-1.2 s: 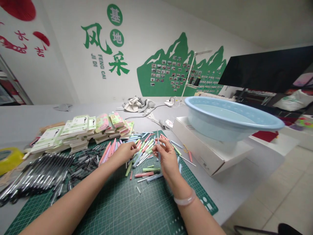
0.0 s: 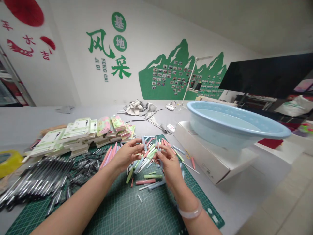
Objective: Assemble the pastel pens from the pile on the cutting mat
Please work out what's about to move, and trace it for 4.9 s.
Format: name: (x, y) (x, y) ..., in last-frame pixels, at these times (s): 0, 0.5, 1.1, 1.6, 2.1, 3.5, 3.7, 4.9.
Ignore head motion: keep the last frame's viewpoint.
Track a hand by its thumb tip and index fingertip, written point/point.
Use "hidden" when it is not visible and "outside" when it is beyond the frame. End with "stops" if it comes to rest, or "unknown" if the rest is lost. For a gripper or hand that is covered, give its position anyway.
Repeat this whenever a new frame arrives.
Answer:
light blue pen barrel: (159, 153) (149, 159) (147, 158) (149, 160) (149, 166) (146, 168) (146, 170) (118, 144)
light blue pen top half: (144, 144) (135, 140) (142, 146) (144, 149) (143, 148) (143, 150) (141, 153) (120, 134)
left hand: (144, 146)/(145, 143) (136, 142)/(137, 138) (143, 149)/(146, 146) (146, 153)/(147, 153) (147, 152)/(146, 147) (146, 153)/(147, 151) (142, 148)/(142, 147) (124, 139)/(122, 141)
right hand: (158, 152)/(157, 147) (147, 160)/(145, 155) (147, 160)/(147, 154) (148, 160)/(150, 159) (148, 159)/(146, 161) (147, 160)/(143, 162) (149, 157)/(141, 157) (147, 160)/(146, 148)

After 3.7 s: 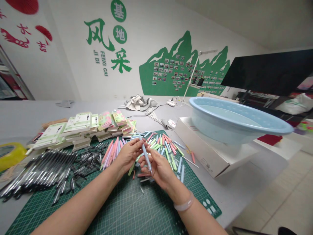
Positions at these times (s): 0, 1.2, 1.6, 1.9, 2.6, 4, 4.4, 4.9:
light blue pen barrel: (148, 163) (120, 138) hidden hidden hidden hidden hidden hidden
light blue pen top half: (143, 147) (122, 128) hidden hidden hidden hidden hidden hidden
left hand: (144, 142)/(145, 141) (126, 133)/(124, 135) (119, 145)/(115, 146) (127, 146)/(127, 144) (144, 152)/(143, 156) (135, 156)/(133, 156) (134, 156)/(132, 156) (131, 160)/(130, 160)
right hand: (151, 150)/(144, 150) (149, 153)/(148, 142) (170, 142)/(170, 140) (176, 141)/(176, 139) (163, 146)/(161, 143) (157, 152)/(156, 152) (158, 160)/(154, 159) (160, 156)/(156, 154)

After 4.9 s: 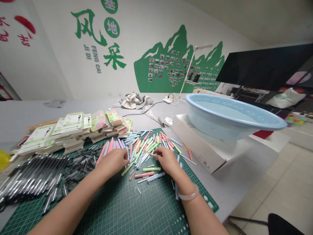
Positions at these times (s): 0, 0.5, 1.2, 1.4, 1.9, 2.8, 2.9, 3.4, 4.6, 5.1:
light green pen barrel: hidden hidden hidden hidden (150, 145) (161, 146) (163, 147) stops
left hand: (127, 161)/(126, 162) (128, 169)/(125, 171) (132, 171)/(127, 174) (132, 170)/(127, 173) (132, 171)/(127, 173) (151, 164)/(153, 164) (151, 164)/(153, 165) (157, 151)/(157, 151) (151, 143)/(150, 142) (151, 144)/(150, 143)
right hand: (157, 156)/(153, 154) (150, 160)/(147, 159) (157, 153)/(151, 148) (156, 151)/(150, 148) (153, 151)/(150, 152) (162, 144)/(162, 141) (163, 145)/(164, 142) (157, 150)/(158, 151) (156, 148)/(156, 148) (157, 148)/(156, 147)

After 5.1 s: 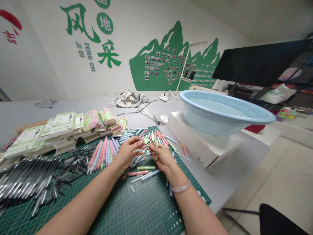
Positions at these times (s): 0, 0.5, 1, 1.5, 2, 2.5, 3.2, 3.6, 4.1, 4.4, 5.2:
light green pen barrel: (156, 144) (156, 145) (150, 148) (147, 152) (147, 149) (142, 152) (142, 150) (154, 140) (154, 140) (150, 143) (142, 150)
thin pen refill: hidden hidden hidden hidden hidden hidden hidden hidden hidden (132, 142) (141, 133)
small white pen plug: (145, 145) (145, 145) (140, 149) (137, 151) (138, 160) (134, 155) hidden hidden hidden hidden hidden
left hand: (144, 142)/(143, 141) (144, 143)/(143, 143) (141, 150)/(142, 148) (134, 151)/(135, 149) (139, 164)/(140, 163) (136, 158)/(136, 155) (142, 144)/(141, 141) (128, 151)/(130, 152) (133, 152)/(134, 150) (134, 144)/(133, 145) (142, 136)/(142, 138)
right hand: (149, 146)/(149, 145) (150, 146)/(150, 146) (142, 152)/(143, 150) (145, 146)/(143, 148) (152, 142)/(149, 144) (146, 147)/(145, 148) (140, 156)/(137, 151) (152, 143)/(151, 139) (152, 143)/(151, 140) (148, 147)/(147, 144) (140, 154)/(138, 149)

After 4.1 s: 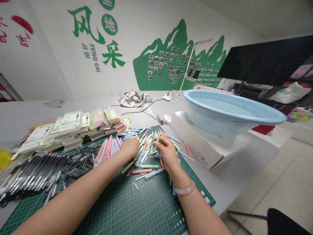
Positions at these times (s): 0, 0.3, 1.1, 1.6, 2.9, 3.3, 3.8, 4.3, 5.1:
light green pen barrel: (158, 139) (154, 142) (146, 148) (146, 149) (162, 138) (163, 138) (158, 139) (154, 142) (153, 141)
thin pen refill: hidden (136, 140) (145, 132) (146, 137) hidden hidden hidden hidden hidden
left hand: (137, 151)/(138, 149) (138, 142)/(137, 144) (146, 134)/(146, 137) (146, 138)/(145, 140) (151, 141)/(151, 142) (154, 141)/(155, 143) (149, 124)/(149, 121) stops
right hand: (156, 142)/(154, 139) (152, 146)/(150, 142) (144, 153)/(142, 148) (146, 152)/(144, 146) (160, 140)/(160, 135) (160, 140)/(160, 135) (156, 143)/(155, 138) (152, 145)/(151, 140) (152, 145)/(150, 140)

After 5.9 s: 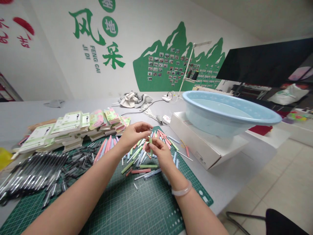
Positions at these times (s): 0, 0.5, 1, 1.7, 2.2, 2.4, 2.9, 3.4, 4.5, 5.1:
light green pen barrel: (151, 143) (154, 143) (155, 143) (149, 144) (149, 144) (149, 144) (149, 144) (148, 145) (144, 153) (144, 154)
light green pen top half: (127, 168) (127, 168) (132, 152) (141, 123) (142, 123) (143, 125) (146, 133) (144, 134) (139, 136) (139, 138)
left hand: (152, 134)/(153, 129) (130, 150)/(132, 152) (128, 166)/(128, 165) (141, 121)/(141, 121) (141, 122)/(141, 122) (143, 123)/(143, 124) (147, 133)/(146, 132) (148, 138)/(145, 137) (145, 139)/(140, 133) (143, 139)/(142, 135)
right hand: (150, 144)/(147, 141) (154, 142)/(152, 139) (154, 142)/(152, 139) (149, 146)/(146, 143) (149, 146)/(146, 143) (148, 145)/(146, 143) (148, 145)/(146, 142) (146, 147)/(149, 148) (143, 149)/(143, 150) (143, 149)/(142, 151)

